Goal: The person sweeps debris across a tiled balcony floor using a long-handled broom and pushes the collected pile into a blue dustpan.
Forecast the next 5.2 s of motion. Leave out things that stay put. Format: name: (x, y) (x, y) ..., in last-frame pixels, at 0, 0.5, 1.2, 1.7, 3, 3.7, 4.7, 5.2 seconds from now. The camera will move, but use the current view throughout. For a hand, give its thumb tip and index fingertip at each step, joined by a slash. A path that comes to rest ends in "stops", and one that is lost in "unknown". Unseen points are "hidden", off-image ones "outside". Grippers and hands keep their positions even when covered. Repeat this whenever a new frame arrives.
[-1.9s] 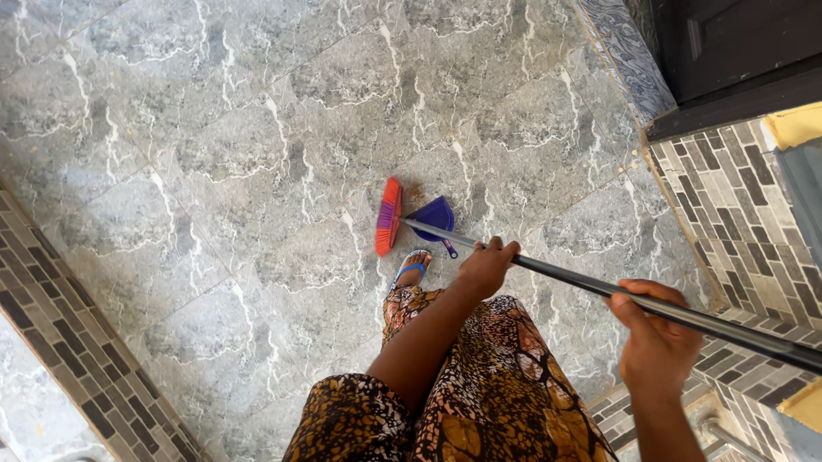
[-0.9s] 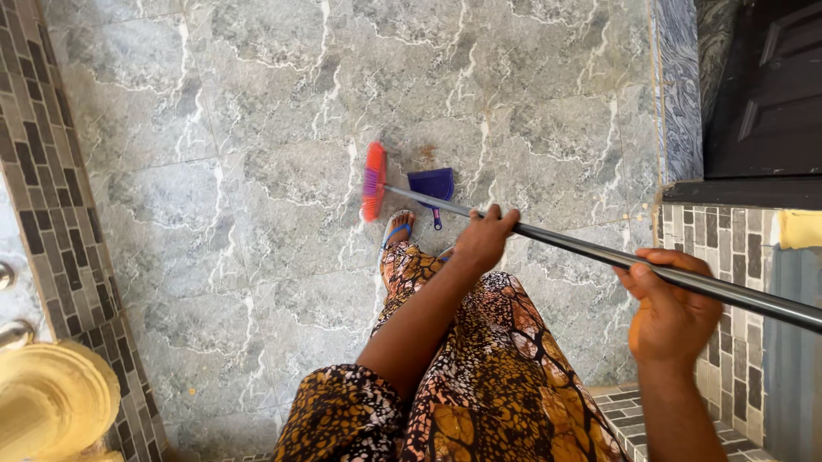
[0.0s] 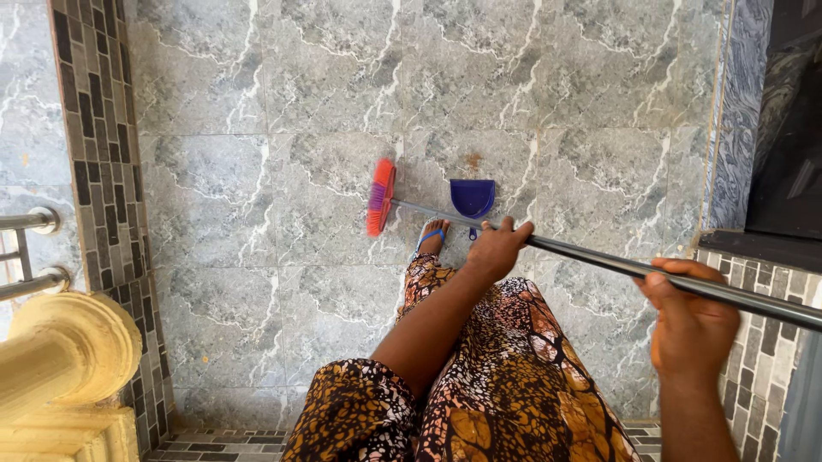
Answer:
long-handled broom with red and purple bristles: (546, 244) (562, 228) (563, 213) (561, 222) (618, 212) (591, 211) (568, 209) (604, 185)
left hand: (519, 240)/(526, 231) (536, 227)/(544, 218) (540, 211)/(550, 204) (542, 224)/(538, 213) (588, 215)/(581, 202) (576, 210)/(564, 203) (546, 213)/(535, 212) (573, 185)/(561, 179)
right hand: (658, 275)/(667, 271) (678, 265)/(690, 263) (679, 252)/(688, 250) (699, 248)/(705, 242) (795, 215)/(807, 213) (751, 212)/(765, 210) (704, 170)/(708, 160) (749, 153)/(756, 146)

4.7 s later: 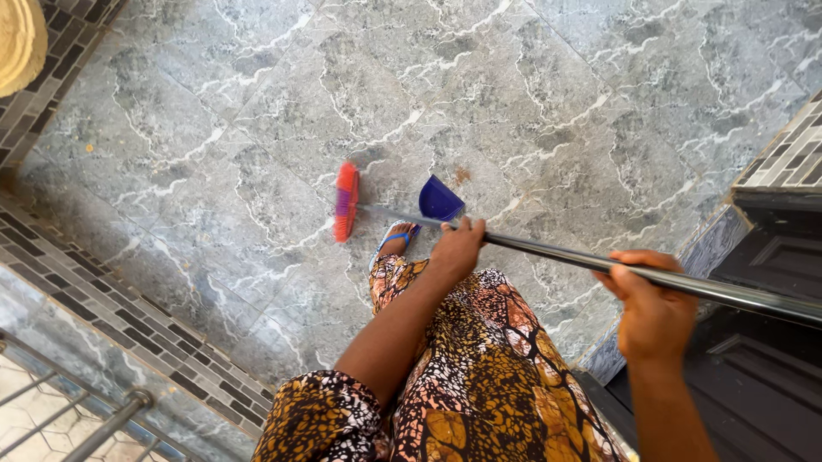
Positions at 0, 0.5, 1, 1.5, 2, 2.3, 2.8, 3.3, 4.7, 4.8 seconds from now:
long-handled broom with red and purple bristles: (503, 240) (543, 241) (501, 258) (489, 249) (467, 245) (451, 248) (440, 233) (414, 242) (468, 228) (471, 229)
left hand: (484, 240)/(477, 233) (520, 234)/(515, 223) (475, 253)/(471, 242) (477, 243)/(469, 228) (462, 237)/(456, 229) (447, 244)/(439, 233) (446, 226)/(437, 219) (417, 239)/(406, 229) (459, 223)/(447, 212) (462, 225)/(451, 214)
right hand: (621, 267)/(630, 259) (660, 275)/(668, 272) (598, 283)/(604, 273) (605, 269)/(609, 265) (555, 272)/(559, 271) (559, 253)/(571, 247) (528, 239)/(543, 232) (490, 239)/(496, 220) (566, 217)/(573, 199) (566, 222)/(574, 206)

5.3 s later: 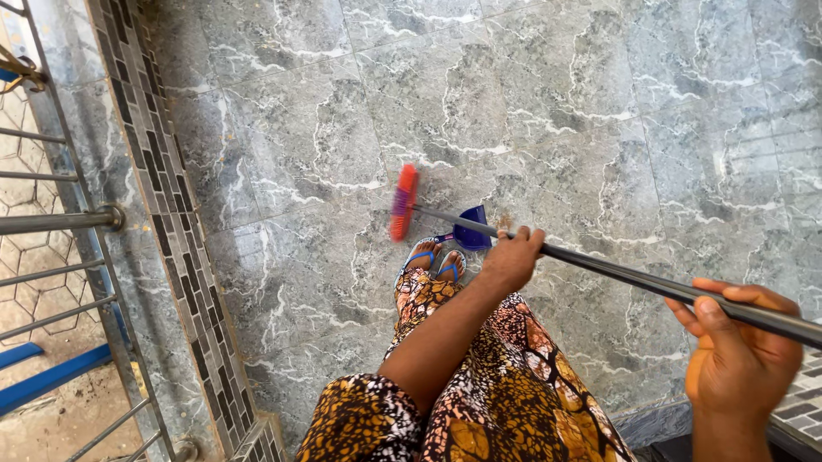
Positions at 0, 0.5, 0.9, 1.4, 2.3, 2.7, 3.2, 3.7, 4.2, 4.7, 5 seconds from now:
long-handled broom with red and purple bristles: (560, 254) (540, 248) (521, 249) (563, 250) (535, 266) (511, 277) (481, 301) (506, 322) (483, 329) (525, 349) (538, 366)
left hand: (540, 252)/(534, 242) (526, 246)/(520, 239) (507, 245)/(503, 239) (544, 246)/(537, 238) (508, 256)/(508, 247) (493, 268)/(491, 258) (465, 290)/(464, 281) (501, 312)/(493, 303) (475, 315)/(468, 304) (507, 329)/(502, 324) (518, 341)/(513, 333)
right hand: (699, 302)/(720, 308) (651, 292)/(670, 294) (647, 276)/(663, 280) (698, 282)/(719, 285) (679, 283)/(682, 280) (630, 299)/(630, 294) (598, 320)/(600, 319) (649, 361)/(647, 360) (592, 371)/(594, 364) (659, 397)/(662, 394) (663, 414)/(666, 407)

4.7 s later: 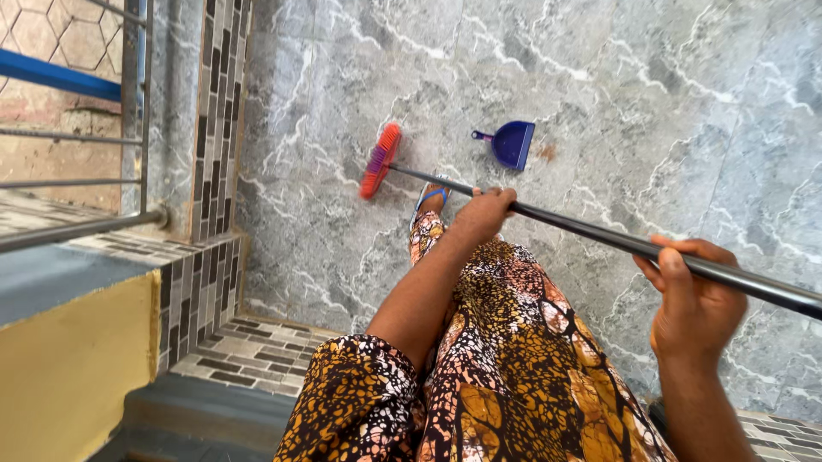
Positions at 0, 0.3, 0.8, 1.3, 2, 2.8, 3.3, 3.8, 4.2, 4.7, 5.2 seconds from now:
long-handled broom with red and purple bristles: (530, 212) (533, 240) (532, 267) (570, 281) (564, 281) (607, 291) (620, 298) (620, 286) (679, 276) (644, 247) (644, 235)
left hand: (513, 211)/(510, 207) (516, 232)/(514, 224) (514, 257)/(508, 251) (549, 274)/(543, 267) (552, 274)/(547, 263) (581, 278)/(575, 266) (577, 282)/(575, 268) (580, 270)/(575, 261) (634, 266)/(630, 253) (601, 241)/(596, 231) (598, 233)/(595, 222)
right hand: (669, 255)/(674, 254) (657, 287)/(664, 281) (668, 328)/(677, 329) (726, 358)/(733, 356) (726, 360)/(731, 357) (775, 364)/(788, 365) (769, 365)/(773, 356) (785, 341)/(790, 334) outside outside outside

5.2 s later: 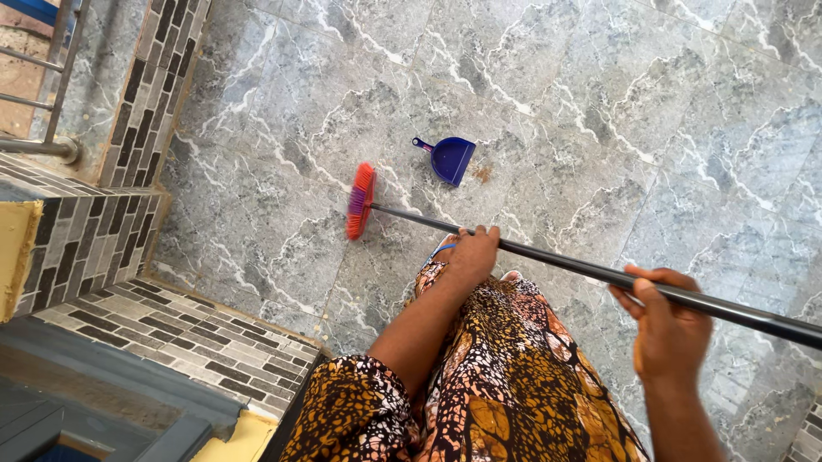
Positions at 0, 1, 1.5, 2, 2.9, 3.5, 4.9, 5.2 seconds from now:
long-handled broom with red and purple bristles: (516, 249) (576, 275) (580, 280) (624, 257) (611, 235) (649, 224) (684, 217) (664, 218)
left hand: (490, 246)/(490, 235) (535, 272)/(537, 254) (536, 267)/(535, 257) (582, 254)/(579, 246) (584, 244)/(567, 226) (601, 227)/(597, 216) (628, 221)/(623, 212) (614, 225)/(606, 216)
right hand: (643, 284)/(649, 274) (706, 326)/(712, 320) (726, 323)/(733, 315) (780, 289)/(792, 279) (778, 238)/(789, 233) outside outside outside

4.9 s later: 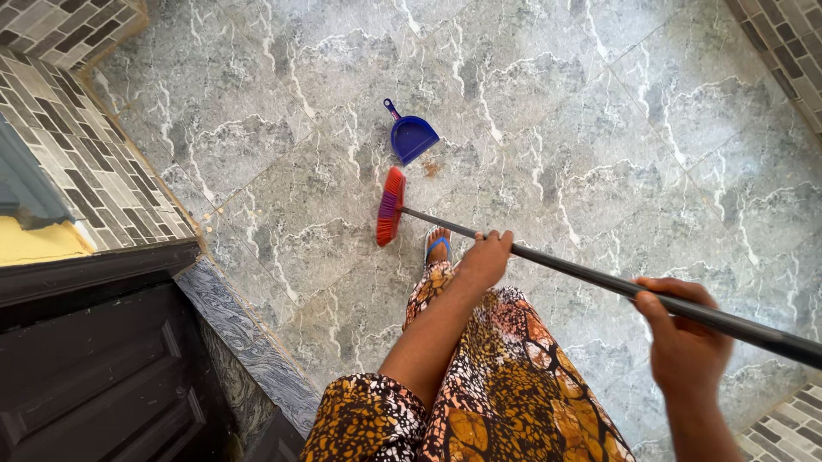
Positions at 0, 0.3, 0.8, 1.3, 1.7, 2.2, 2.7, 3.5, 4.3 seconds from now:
long-handled broom with red and purple bristles: (529, 254) (511, 243) (524, 218) (489, 219) (530, 202) (552, 199) (542, 210) (531, 231) (512, 260)
left hand: (500, 251)/(501, 242) (485, 246)/(483, 236) (507, 224)/(503, 212) (475, 231)/(468, 219) (508, 209)/(504, 201) (529, 205)/(520, 196) (522, 218)/(510, 211) (513, 235)/(502, 227) (486, 259)/(482, 251)
right hand: (644, 296)/(652, 288) (641, 263)/(649, 251) (654, 228)/(660, 220) (592, 214)/(594, 201) (674, 182)/(679, 175) (685, 179)/(687, 165) (682, 175)/(680, 162) (657, 202)/(654, 189) (624, 261)/(620, 247)

